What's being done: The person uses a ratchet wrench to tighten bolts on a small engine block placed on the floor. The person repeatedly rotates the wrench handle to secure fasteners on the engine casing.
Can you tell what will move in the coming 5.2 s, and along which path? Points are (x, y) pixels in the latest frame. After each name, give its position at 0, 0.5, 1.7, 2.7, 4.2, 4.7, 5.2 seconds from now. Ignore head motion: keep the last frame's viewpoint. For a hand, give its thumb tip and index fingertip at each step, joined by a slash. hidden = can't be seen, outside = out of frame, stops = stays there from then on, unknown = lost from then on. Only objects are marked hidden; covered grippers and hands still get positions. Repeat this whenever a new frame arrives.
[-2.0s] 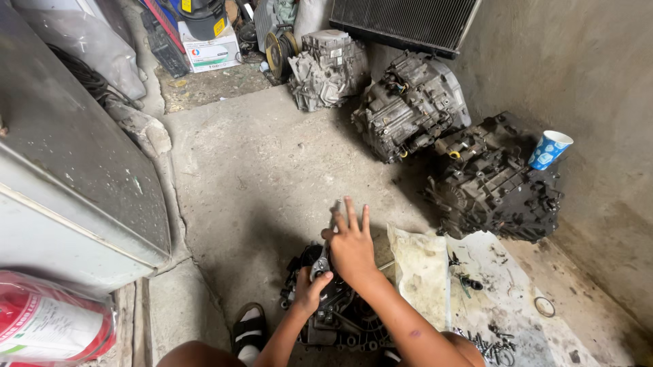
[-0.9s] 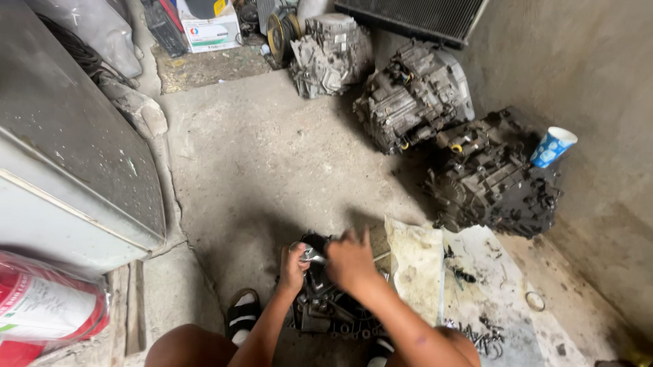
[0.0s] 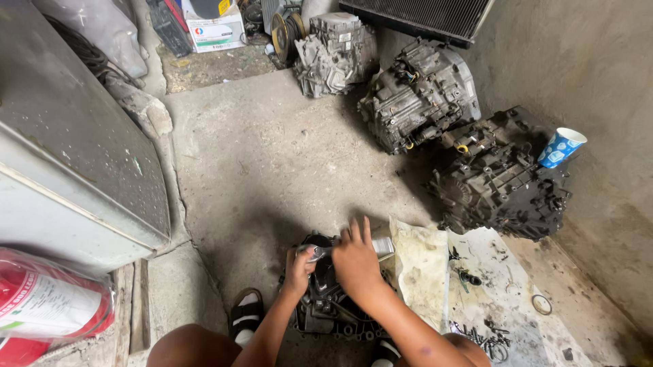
silver ratchet wrench: (345, 250) (329, 233) (324, 234) (346, 278) (348, 248) (346, 273) (343, 225)
left hand: (312, 249)/(314, 263) (326, 261)/(321, 270) (327, 261)/(318, 273) (315, 243)/(310, 262) (317, 231)/(315, 251) (318, 237)/(317, 256) (313, 233)/(317, 247)
right hand: (344, 259)/(340, 248) (342, 241)/(334, 226) (333, 233)/(323, 227) (343, 293)/(343, 286) (377, 264)/(359, 252) (363, 296)/(367, 299) (355, 219)/(349, 213)

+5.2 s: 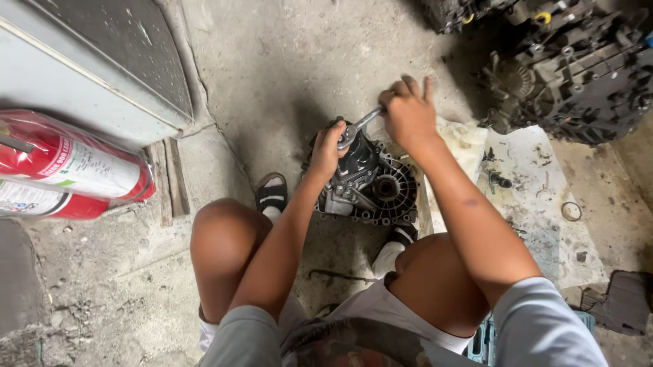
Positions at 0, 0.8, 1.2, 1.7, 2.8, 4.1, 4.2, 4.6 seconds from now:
silver ratchet wrench: (371, 115) (349, 177) (358, 130) (373, 151) (370, 135) (362, 117) (362, 120) (369, 128)
left hand: (338, 122)/(342, 137) (329, 130)/(334, 147) (340, 130)/(334, 151) (339, 127)/(341, 133) (327, 125)/(333, 133) (334, 130)/(342, 142) (336, 129)/(342, 141) (333, 118)/(338, 125)
right hand: (387, 109)/(381, 102) (363, 205)/(366, 199) (377, 132)/(372, 122) (397, 166)/(390, 161) (394, 144)/(375, 135) (357, 106)/(364, 102) (358, 106)/(366, 103) (367, 118)/(377, 120)

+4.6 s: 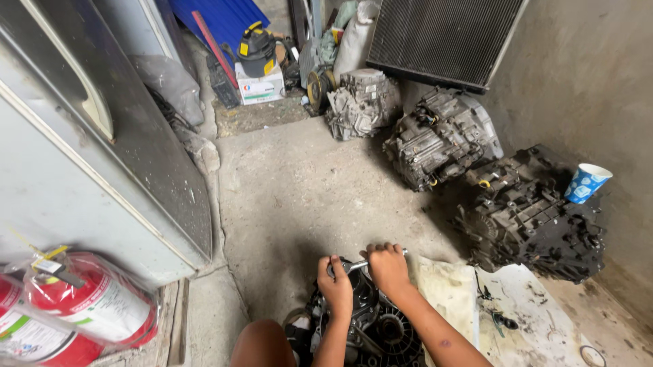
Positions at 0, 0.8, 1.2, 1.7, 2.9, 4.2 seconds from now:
silver ratchet wrench: (366, 263) (367, 259) (369, 267) (374, 281) (362, 253) (360, 268)
left hand: (335, 255)/(339, 261) (356, 268)/(347, 270) (347, 266)/(337, 279) (358, 268)/(342, 273) (340, 250)/(333, 255) (351, 251)/(333, 241)
right hand: (364, 255)/(373, 257) (367, 254)/(382, 257) (379, 268)/(387, 271) (380, 285)/(393, 292) (369, 256)/(379, 255) (365, 285)/(370, 284)

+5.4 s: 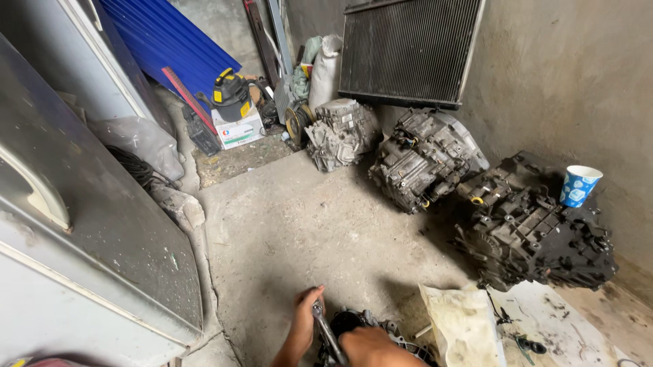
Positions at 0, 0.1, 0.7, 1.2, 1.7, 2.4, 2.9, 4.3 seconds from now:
silver ratchet wrench: (332, 339) (353, 317) (348, 326) (336, 332) (335, 334) (360, 294) (364, 302) (342, 328)
left hand: (322, 286)/(319, 303) (328, 290)/(323, 307) (333, 288)/(335, 300) (329, 284)/(329, 297) (326, 279)/(328, 305) (329, 280)/(332, 307) (337, 294)/(334, 314) (314, 291)/(315, 311)
right hand: (358, 361)/(357, 354) (359, 322)/(352, 312) (353, 325)/(355, 314) (348, 333)/(349, 326) (347, 353)/(346, 339) (360, 295)/(353, 290) (354, 306)/(355, 299) (342, 330)/(328, 315)

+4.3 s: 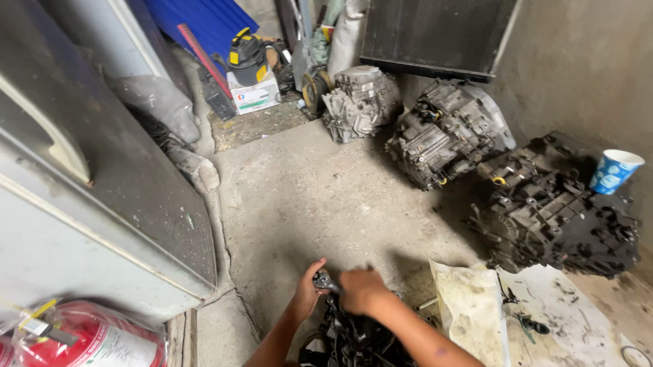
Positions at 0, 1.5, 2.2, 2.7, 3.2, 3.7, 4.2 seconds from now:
silver ratchet wrench: (349, 296) (366, 286) (363, 263) (360, 263) (360, 257) (357, 255) (359, 261)
left hand: (324, 259)/(324, 278) (333, 261)/(335, 279) (333, 257)/(329, 275) (335, 259)/(338, 279) (341, 260)/(337, 281) stops
right hand: (349, 297)/(336, 282) (351, 290)/(350, 285) (361, 269)/(358, 264) (353, 275)/(349, 264) (370, 259)/(364, 252) (363, 262)/(362, 255) (361, 264)/(356, 254)

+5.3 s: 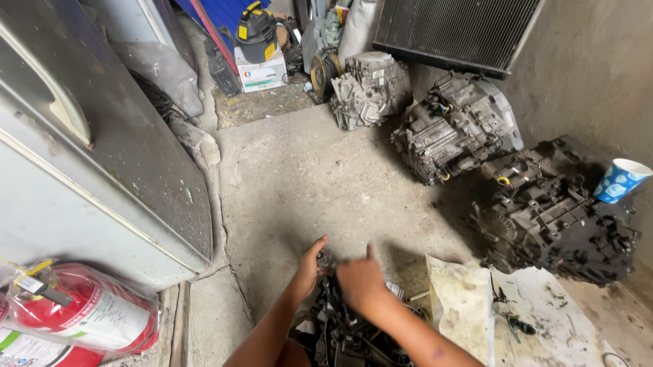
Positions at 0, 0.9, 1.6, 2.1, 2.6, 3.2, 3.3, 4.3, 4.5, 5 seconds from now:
silver ratchet wrench: (353, 275) (358, 253) (338, 291) (342, 292) (344, 289) (366, 258) (358, 242) (364, 248) (360, 241) (372, 262)
left hand: (325, 240)/(326, 256) (330, 244)/(325, 261) (321, 239)/(321, 258) (327, 240)/(324, 258) (325, 243)/(323, 261) (342, 252)/(336, 271) (345, 250)/(342, 268) (346, 259)/(340, 259) (344, 259)/(344, 262) (353, 243)/(338, 254)
right hand: (352, 284)/(344, 264) (355, 256)/(356, 254) (351, 306)/(352, 303) (343, 298)/(347, 295) (350, 298)/(350, 297) (363, 263)/(361, 261) (366, 251)/(363, 248) (355, 258)/(359, 253) (351, 232)/(360, 228) (375, 264)/(386, 272)

